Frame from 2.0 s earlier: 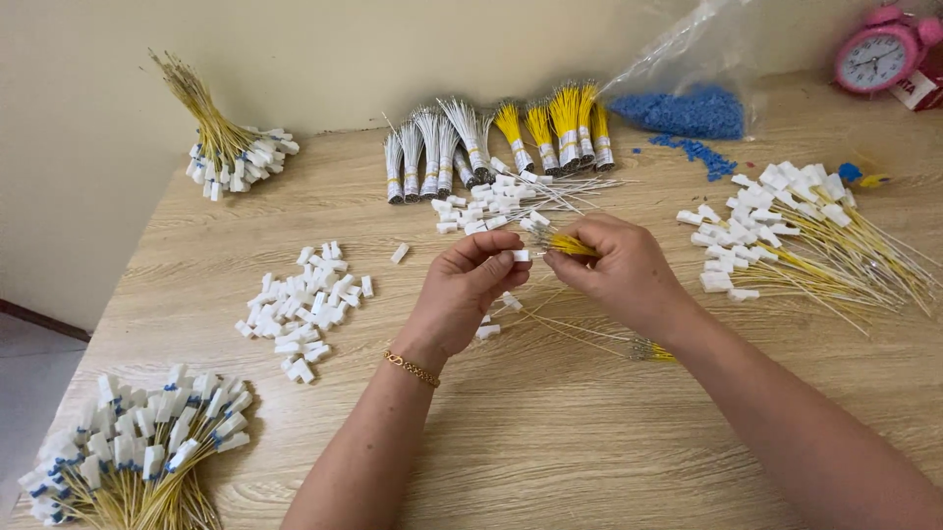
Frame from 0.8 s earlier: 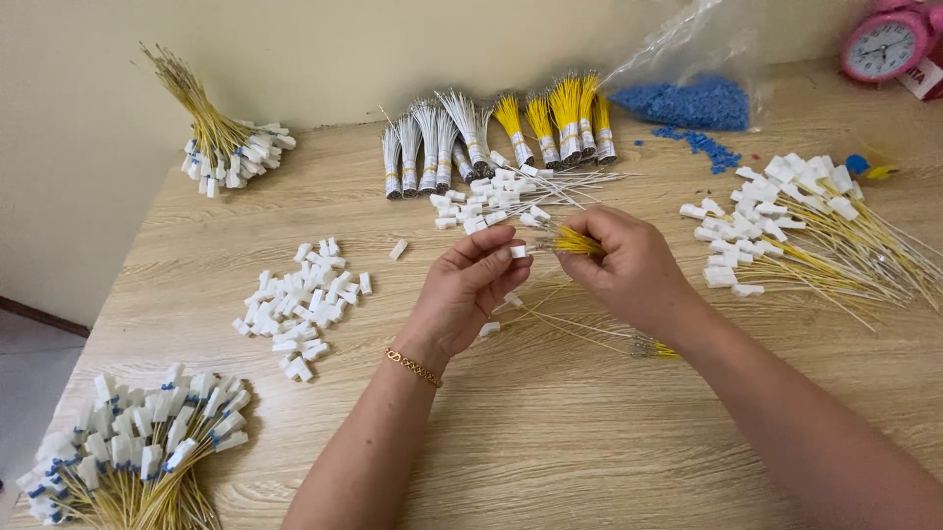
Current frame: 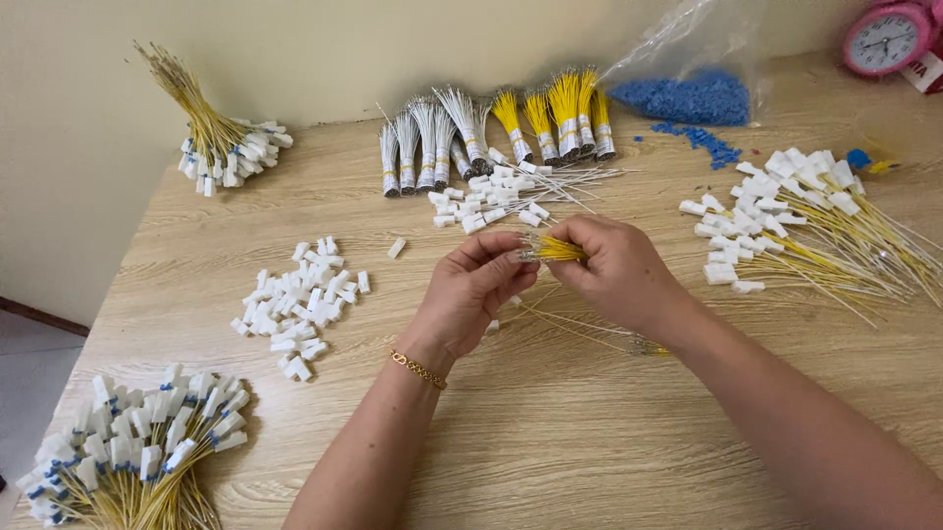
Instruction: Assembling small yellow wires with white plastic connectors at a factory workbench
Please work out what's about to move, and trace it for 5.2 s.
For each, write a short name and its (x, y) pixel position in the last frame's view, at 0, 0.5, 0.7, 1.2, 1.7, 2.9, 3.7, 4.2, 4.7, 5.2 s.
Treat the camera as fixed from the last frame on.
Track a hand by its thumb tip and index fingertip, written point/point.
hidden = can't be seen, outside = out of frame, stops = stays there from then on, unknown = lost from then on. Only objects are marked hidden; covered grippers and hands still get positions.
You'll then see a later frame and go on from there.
bunch of yellow wires: (557, 249) (686, 149) (638, 176) (599, 218) (557, 236) (559, 230) (549, 245) (546, 250) (542, 247) (552, 218)
white connector with wire: (523, 256) (478, 310) stops
white connector with wire: (529, 218) (529, 218) (533, 219) (532, 227) (509, 246) (512, 250) (509, 258) (512, 262) (513, 259) (503, 259)
left hand: (518, 256)/(519, 242) (518, 273)/(519, 258) (527, 232)/(533, 216) (525, 238)/(530, 224) (513, 254)/(515, 247) (506, 251)/(509, 239) (494, 236)/(500, 257) (499, 240)/(503, 259) (503, 242)/(503, 257) (502, 245)/(497, 254)
right hand: (552, 264)/(546, 249) (661, 151)/(647, 170) (628, 174)/(632, 209) (593, 221)/(610, 251) (557, 240)/(574, 264) (540, 251)/(547, 252) (537, 260)/(542, 256) (533, 269)/(538, 261) (534, 263)/(539, 258) (550, 236)/(535, 241)

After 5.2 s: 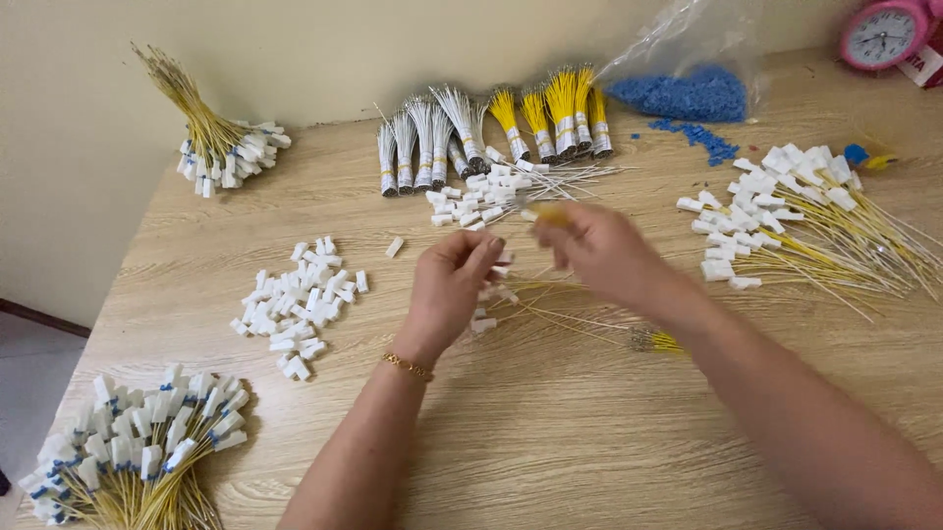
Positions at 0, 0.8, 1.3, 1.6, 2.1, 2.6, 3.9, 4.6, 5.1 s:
bunch of yellow wires: (551, 216) (599, 213) (553, 235) (539, 235) (549, 239) (554, 241) (605, 163) (561, 219) (551, 218)
white connector with wire: (502, 258) hidden hidden hidden hidden hidden hidden (484, 288) (484, 288)
white connector with wire: hidden (535, 218) (512, 256) (515, 254) (510, 253) (509, 255) (503, 278) stops
white connector with wire: hidden hidden hidden hidden hidden hidden (473, 230) (480, 221) (500, 228)
left hand: (501, 244)/(496, 253) (541, 227)/(543, 213) (513, 247)/(522, 246) (513, 250)/(522, 257) (504, 246)/(517, 249) (497, 245)/(518, 246) (503, 285)/(502, 276) (482, 233)/(474, 225) (497, 230)/(496, 216)
right hand: (548, 235)/(534, 240) (606, 217)/(609, 238) (563, 239)/(568, 255) (540, 241)/(546, 259) (534, 254)/(530, 247) (543, 253)/(539, 249) (588, 168)/(582, 182) (550, 234)/(545, 229) (536, 247)/(537, 236)

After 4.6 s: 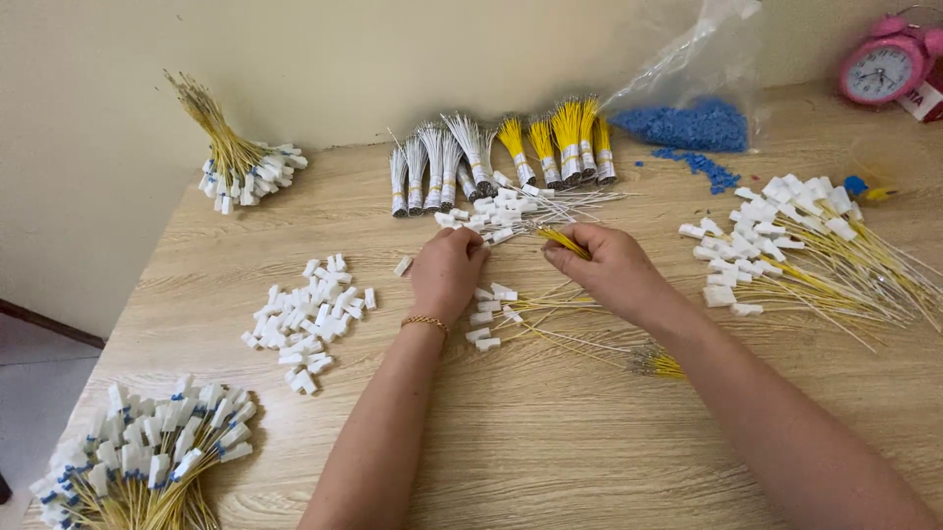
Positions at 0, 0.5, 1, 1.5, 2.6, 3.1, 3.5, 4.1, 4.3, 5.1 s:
bunch of yellow wires: (561, 240) (551, 239) (541, 247) (545, 247) (596, 151) (553, 190) (547, 209) (530, 230) (528, 222) (547, 224)
white connector with wire: (483, 240) (502, 247) (509, 258) (505, 258) (502, 294) (502, 294) (502, 294) hidden hidden hidden
white connector with wire: hidden hidden hidden hidden hidden (490, 216) (504, 226) (513, 239) stops
left hand: (485, 252)/(478, 244) (498, 250)/(498, 236) (499, 256)/(506, 247) (492, 250)/(505, 246) (502, 274)/(499, 265) (504, 239)/(499, 231) (505, 237)/(509, 222) (515, 234)/(519, 239) stops
right hand: (550, 254)/(546, 250) (537, 267)/(537, 256) (528, 261)/(527, 252) (542, 263)/(535, 255) (593, 163)/(586, 174) (564, 197)/(559, 209) (557, 213)/(554, 226) (534, 232)/(533, 244) (547, 226)/(543, 243) (528, 236)/(530, 234)

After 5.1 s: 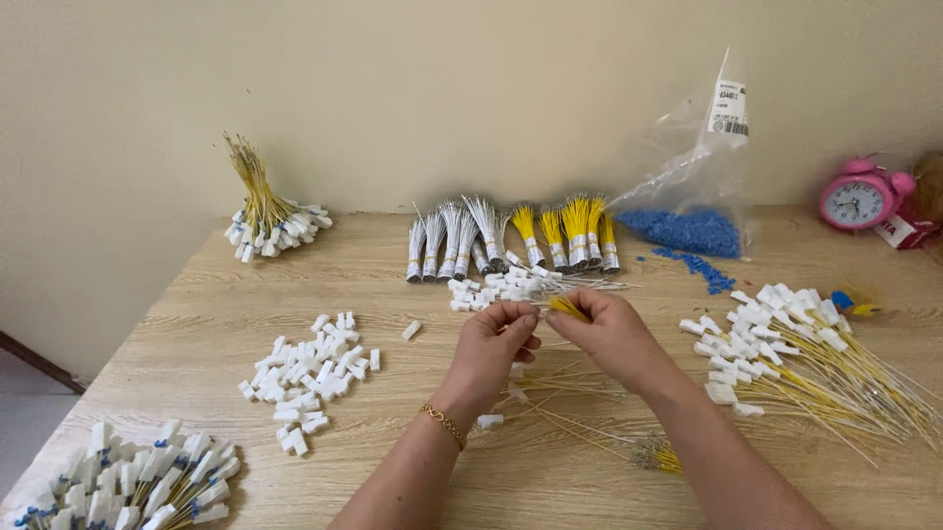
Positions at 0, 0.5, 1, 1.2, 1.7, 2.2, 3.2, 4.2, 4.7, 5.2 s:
white connector with wire: (532, 312) (533, 312) (526, 309) (527, 310) (526, 313) (531, 316) (533, 321) (503, 345) stops
white connector with wire: hidden hidden hidden hidden hidden hidden hidden (492, 307) (504, 313) (524, 314)
left hand: (533, 318)/(536, 316) (532, 314)/(533, 311) (523, 313)/(525, 301) (520, 313)/(525, 298) (517, 313)/(527, 300) (518, 314)/(528, 302) (524, 322)/(525, 312) (498, 317)/(494, 306) (506, 320)/(502, 310) (528, 318)/(528, 311)
right hand: (546, 315)/(547, 314) (550, 317)/(551, 314) (555, 310)/(554, 307) (556, 311)/(557, 311) (558, 308)/(556, 303) (548, 316)/(548, 310) (553, 324)/(558, 331) (554, 318)/(562, 310) (554, 318)/(560, 330) (545, 318)/(546, 321)

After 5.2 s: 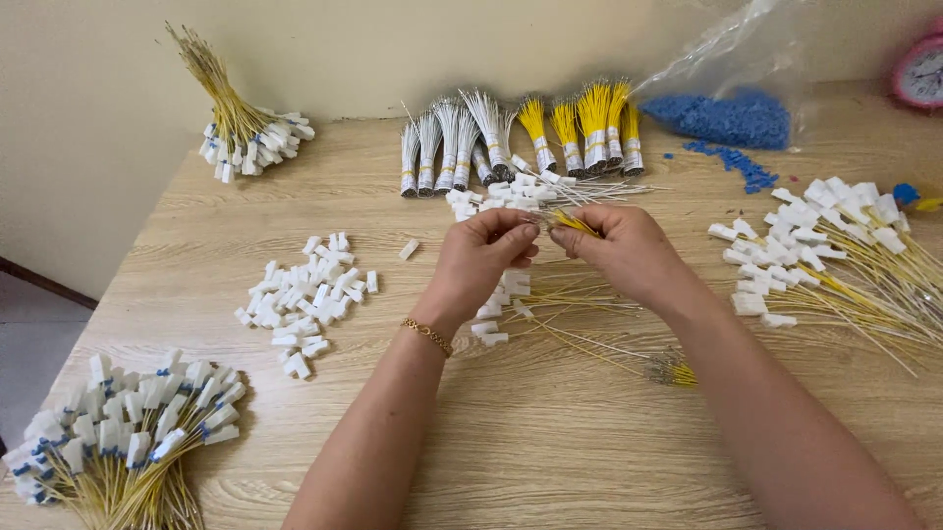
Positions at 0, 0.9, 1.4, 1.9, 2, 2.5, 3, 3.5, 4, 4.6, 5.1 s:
bunch of yellow wires: (572, 222) (587, 213) (575, 218) (572, 222) (567, 222) (602, 189) (582, 208) (575, 215) (575, 223) (568, 222) (575, 207)
white connector with wire: (529, 225) (533, 222) (538, 230) (536, 234) (538, 234) (512, 245) (498, 269) stops
white connector with wire: hidden hidden hidden hidden hidden hidden (471, 218) (476, 221) (534, 218) (533, 223) (536, 230)
left hand: (532, 229)/(533, 221) (523, 225)/(530, 213) (528, 231)/(534, 216) (525, 232)/(531, 220) (527, 231)/(533, 220) (512, 242)/(520, 232) (478, 233)/(471, 219) (480, 234)/(479, 228) (538, 225)/(537, 222) (533, 224)/(538, 224) (537, 231)/(539, 229)
right hand: (552, 229)/(553, 232) (567, 226)/(568, 221) (557, 232)/(565, 225) (560, 232)/(565, 234) (557, 233)/(561, 234) (584, 194)/(580, 202) (565, 215)/(573, 229) (566, 224)/(564, 231) (557, 230)/(559, 226) (560, 232)/(558, 235) (565, 219)/(562, 217)

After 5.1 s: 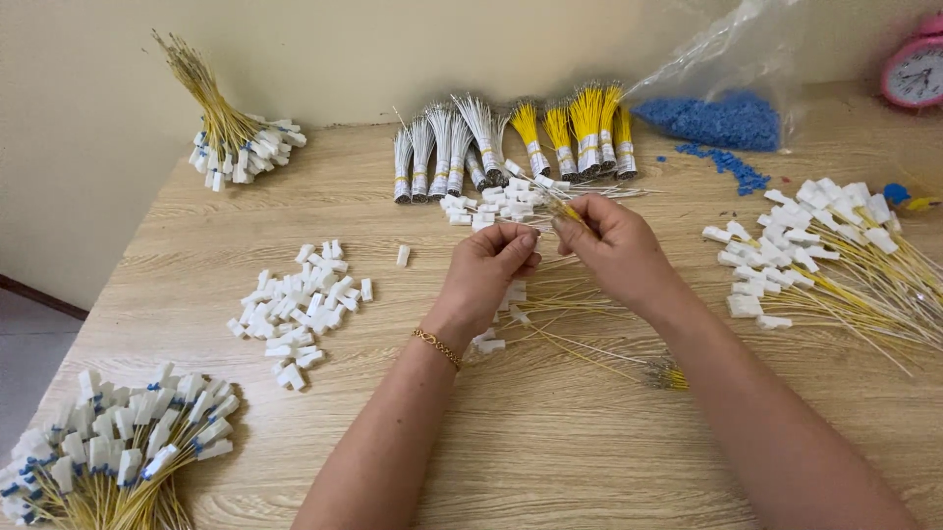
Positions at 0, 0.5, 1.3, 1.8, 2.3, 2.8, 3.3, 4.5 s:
bunch of yellow wires: (569, 212) (572, 223) (571, 226) (565, 230) (625, 164) (577, 204) (584, 219) (573, 222)
white connector with wire: (530, 236) (526, 233) (526, 236) (537, 240) (476, 281) hidden hidden hidden
white connector with wire: hidden hidden hidden hidden (489, 219) (489, 223) (516, 221) (524, 232)
left hand: (531, 236)/(533, 234) (518, 231)/(526, 220) (513, 229)/(522, 221) (526, 231)/(528, 231) (490, 246)/(490, 234) (490, 238)/(488, 229) (517, 233)/(517, 218) (517, 236)/(522, 218)
right hand: (559, 225)/(556, 222) (558, 239)/(557, 233) (559, 242)/(553, 238) (556, 235)/(554, 236) (618, 172)/(608, 192) (571, 212)/(570, 228) (555, 230)/(558, 227) (557, 233)/(558, 234)

